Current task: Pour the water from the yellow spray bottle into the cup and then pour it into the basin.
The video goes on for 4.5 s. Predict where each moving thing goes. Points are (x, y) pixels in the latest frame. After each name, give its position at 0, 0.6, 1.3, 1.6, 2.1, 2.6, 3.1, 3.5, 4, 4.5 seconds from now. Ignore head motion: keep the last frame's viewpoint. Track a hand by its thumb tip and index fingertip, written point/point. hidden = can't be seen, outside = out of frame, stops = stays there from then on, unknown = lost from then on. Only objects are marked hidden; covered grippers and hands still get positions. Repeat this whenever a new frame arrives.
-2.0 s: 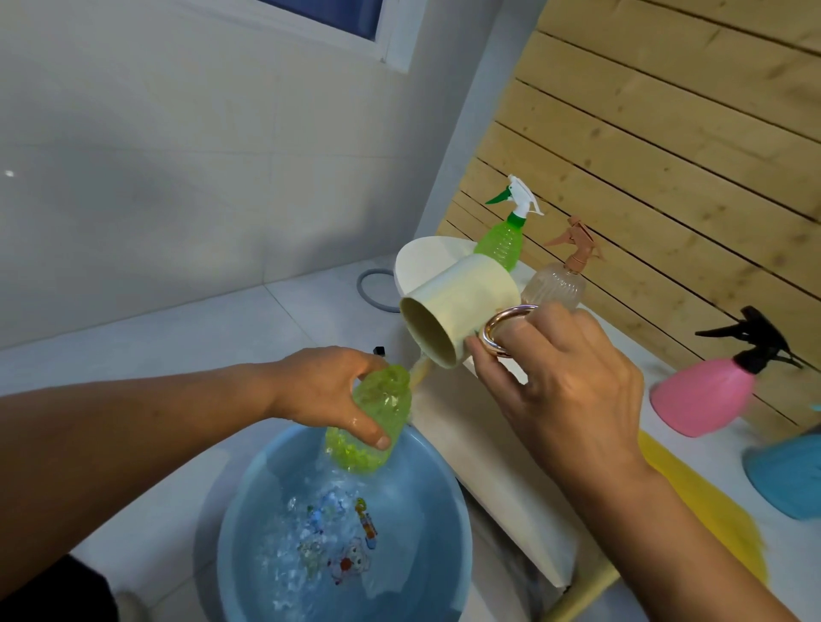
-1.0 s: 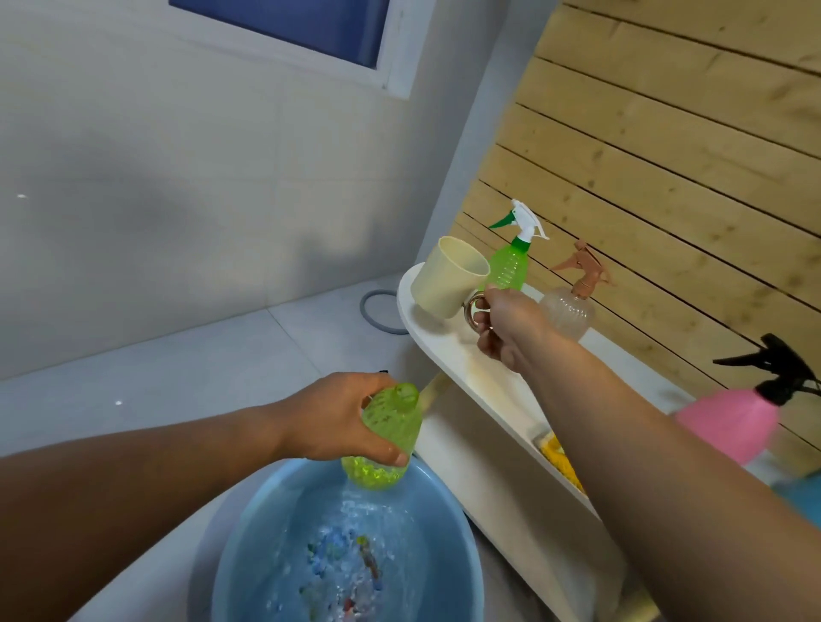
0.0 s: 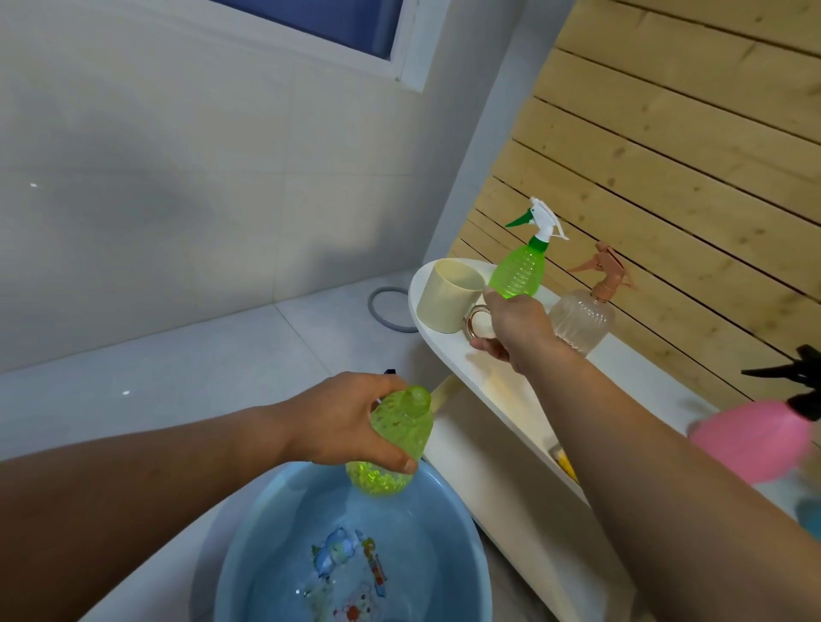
translucent yellow spray bottle: (391, 441) (404, 442) (400, 440) (397, 436) (382, 436) (376, 428) (389, 442) (421, 460) (424, 460) (483, 411)
grey and pale green spray head: hidden (612, 468) (599, 462) (637, 467) (634, 459) (641, 457) (588, 416) (486, 394) (481, 395) (572, 319)
left hand: (412, 464)/(415, 412) (428, 466)/(426, 412) (424, 463)/(426, 409) (421, 458)/(421, 409) (408, 454)/(406, 406) (399, 446)/(398, 399) (413, 467)/(415, 411) (447, 482)/(447, 427) (451, 482)/(453, 424) (511, 426)/(516, 374)
right hand: (490, 287)/(493, 308) (593, 435)/(623, 438) (580, 440)/(597, 438) (609, 441)/(623, 443) (587, 442)/(593, 425) (593, 444)/(597, 423) (555, 424)/(552, 394) (478, 417)/(460, 329) (481, 412)/(446, 364) (539, 339)/(562, 282)

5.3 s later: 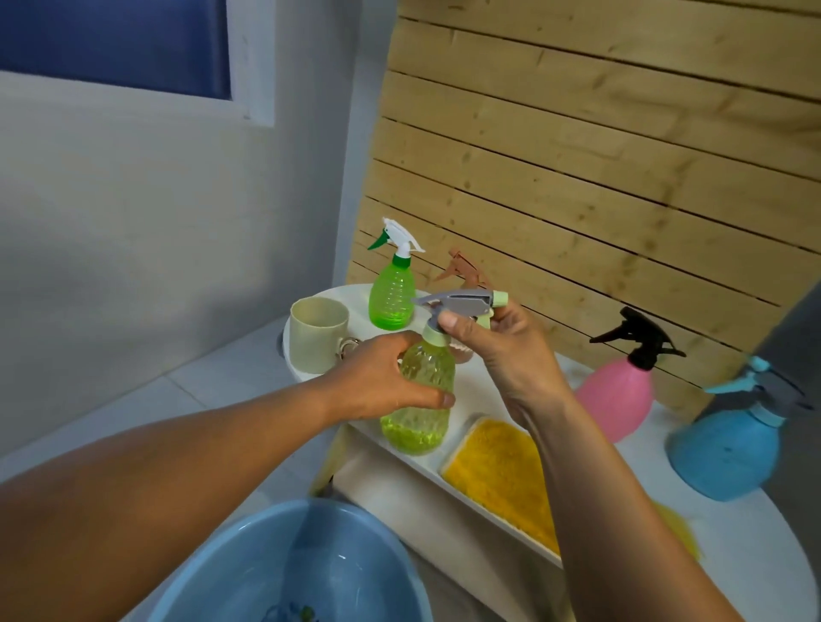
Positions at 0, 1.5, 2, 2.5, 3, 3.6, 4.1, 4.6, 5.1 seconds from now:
translucent yellow spray bottle: (419, 395) (418, 394) (414, 396) (420, 393) (423, 391) (426, 390) (422, 388) (434, 382) (450, 388)
grey and pale green spray head: (459, 305) (463, 311) (457, 311) (461, 311) (467, 312) (470, 309) (465, 305) (468, 295) (478, 288)
left hand: (451, 401)/(440, 361) (443, 406)/(442, 334) (450, 410)/(443, 332) (461, 405)/(445, 333) (459, 403)/(446, 335) (440, 405)/(455, 338) (461, 403)/(436, 326) (465, 401)/(431, 333) (479, 407)/(441, 345)
right hand: (443, 318)/(445, 303) (438, 338)/(446, 305) (430, 338)/(440, 307) (434, 335)/(444, 306) (438, 335)/(451, 307) (432, 329)/(460, 304) (429, 330)/(477, 278) (446, 323)/(479, 327) (467, 293)/(483, 311)

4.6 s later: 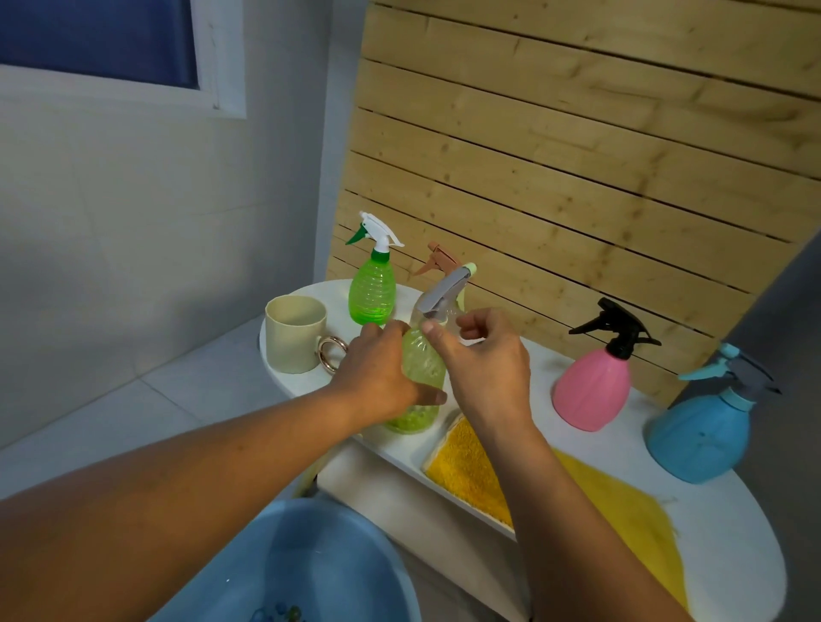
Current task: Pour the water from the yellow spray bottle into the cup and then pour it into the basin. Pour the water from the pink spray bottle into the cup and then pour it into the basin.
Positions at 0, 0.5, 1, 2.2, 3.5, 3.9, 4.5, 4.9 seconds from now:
translucent yellow spray bottle: (416, 378) (432, 382) (495, 337) (521, 342) (511, 375) stops
grey and pale green spray head: (445, 290) (456, 281) (519, 245) (541, 269) stops
pink spray bottle: (591, 389) (591, 389) (591, 389) (591, 389) (450, 334) (331, 356) (236, 415) (259, 377)
black spray head: (620, 326) (620, 326) (620, 326) (620, 326) (490, 220) (372, 242) (306, 287) (366, 281)
left hand: (446, 397)/(410, 329) (460, 402)/(421, 341) (471, 357)/(466, 310) (485, 381)/(497, 334) (422, 390)/(445, 317) (345, 405)/(351, 317) (250, 437)/(274, 350) (219, 369)/(279, 339)
right hand: (424, 319)/(458, 322) (445, 288)/(461, 306) (512, 255)/(522, 261) (534, 279)/(542, 284) (491, 231)/(491, 231) (373, 255)/(379, 263) (297, 353)/(314, 333) (326, 325)/(349, 336)

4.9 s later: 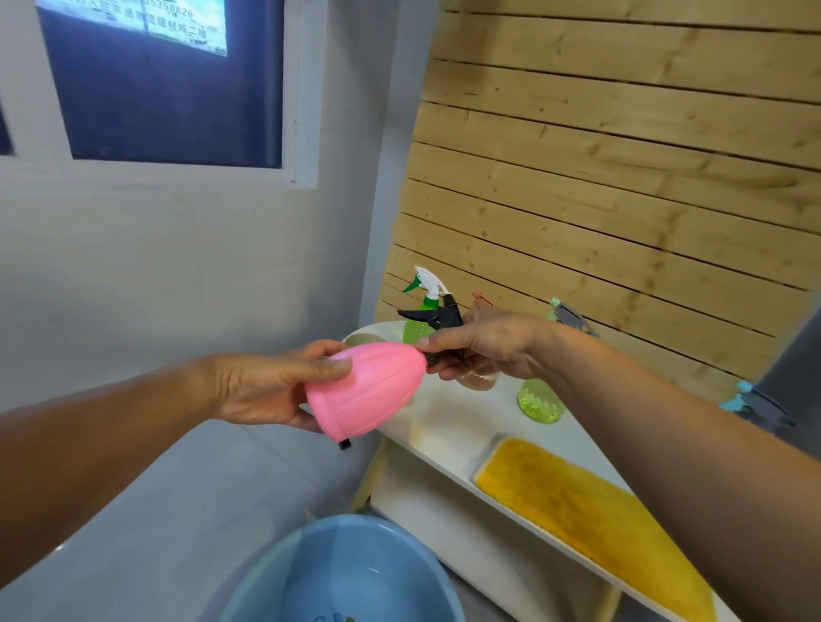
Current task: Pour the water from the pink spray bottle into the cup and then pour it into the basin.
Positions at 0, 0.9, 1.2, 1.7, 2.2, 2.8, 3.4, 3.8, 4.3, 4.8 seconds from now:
cream cup with ring handle: (363, 340) (363, 340) (363, 340) (363, 340) (363, 340) (363, 340) (357, 366) (332, 437) (356, 569) (372, 600)
pink spray bottle: (366, 389) (373, 373) (374, 378) (349, 389) (347, 409) (341, 419) (303, 442) (286, 511) (287, 543) (278, 544)
black spray head: (444, 323) (462, 321) (462, 324) (516, 357) (512, 431) (508, 450) stops
left hand: (353, 379)/(370, 365) (349, 355)/(362, 366) (354, 339)/(372, 380) (325, 383)/(336, 384) (328, 436)/(356, 402) (327, 468)/(357, 408) (299, 498)/(310, 414) (279, 570)/(302, 477) (271, 603)/(301, 504) (266, 599)/(289, 508)
right hand: (411, 354)/(421, 363) (425, 354)/(428, 351) (433, 356)/(440, 355) (491, 356)/(497, 369) (487, 437)/(500, 454) (433, 366)/(439, 381) (390, 367)/(393, 382) (367, 428)/(362, 444) (384, 555)/(391, 565) (392, 599)/(388, 596)

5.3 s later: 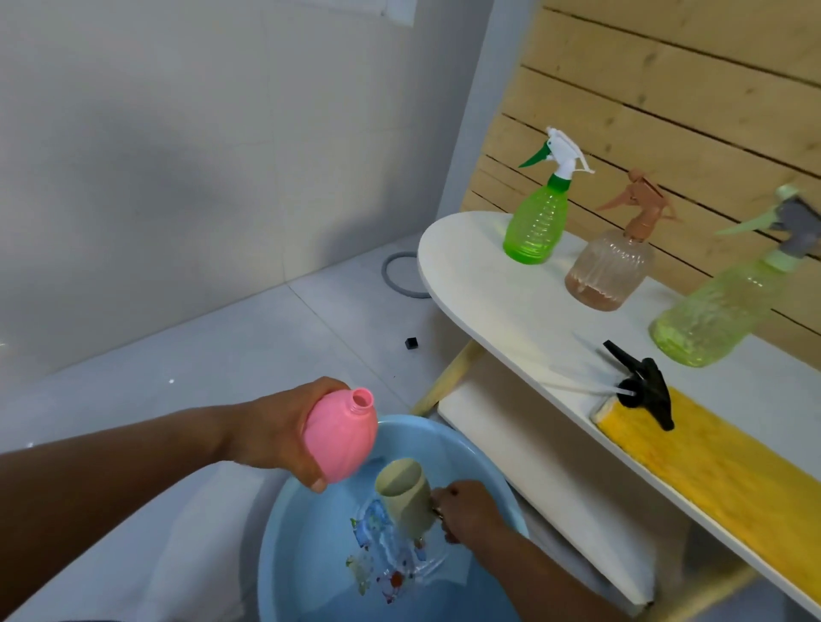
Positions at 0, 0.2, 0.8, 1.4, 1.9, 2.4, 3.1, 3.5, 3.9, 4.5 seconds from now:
cream cup with ring handle: (407, 496) (411, 471) (450, 451) (504, 478) (505, 488) (518, 497) hidden hidden hidden (470, 456)
pink spray bottle: (340, 435) (335, 435) (370, 440) (392, 439) (395, 437) (398, 438) (399, 441) (400, 441) (401, 437) (379, 445)
left hand: (325, 487)/(355, 399) (313, 492)/(350, 400) (349, 500)/(383, 400) (377, 497)/(404, 396) (380, 495)/(407, 393) (385, 498)/(412, 394) (384, 501)/(413, 397) (386, 502)/(414, 395) (386, 495)/(413, 391) (355, 498)/(395, 408)
right hand: (435, 495)/(440, 514) (443, 469)/(459, 481) (489, 358)/(511, 391) (512, 356)/(539, 377) (508, 357)/(532, 370) (510, 356)/(532, 360) (511, 355)/(536, 362) (512, 361)/(538, 368) (509, 367)/(531, 373) (488, 359)/(522, 373)

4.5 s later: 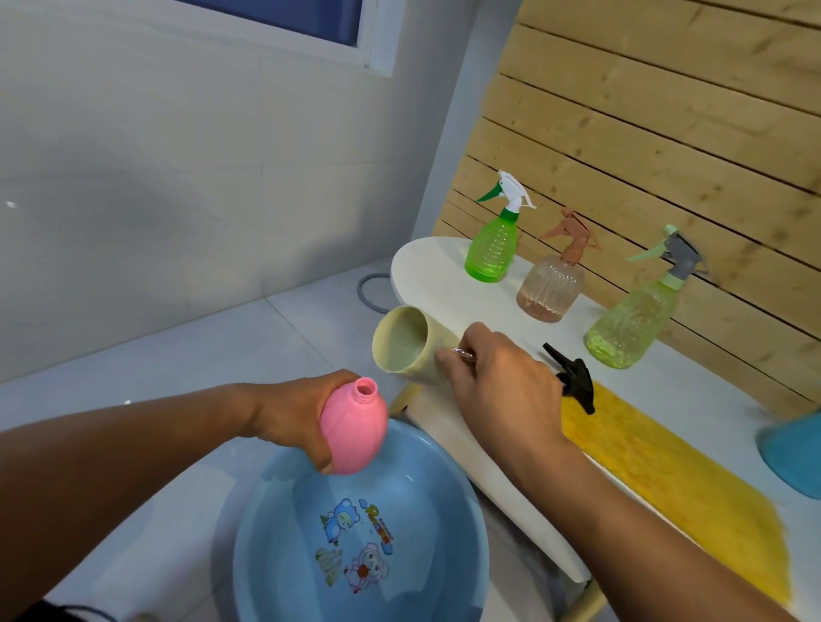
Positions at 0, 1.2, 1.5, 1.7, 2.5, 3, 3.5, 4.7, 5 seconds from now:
cream cup with ring handle: (413, 345) (379, 508) (372, 479) (385, 439) (411, 349) (415, 346) (417, 347) (425, 334) (424, 331)
pink spray bottle: (353, 426) (334, 420) (328, 418) (321, 418) (355, 428) (367, 423) stops
left hand: (330, 470)/(368, 396) (323, 464)/(346, 388) (312, 463)/(340, 385) (300, 463)/(333, 387) (336, 472)/(367, 391) (351, 469)/(379, 387) stops
right hand: (443, 343)/(469, 355) (392, 503)/(394, 516) (397, 480)/(414, 490) (414, 441)/(433, 458) (453, 339)/(476, 366) (455, 340)/(475, 358) (454, 342)/(471, 354) (453, 336)/(472, 343) (450, 338)/(469, 344)

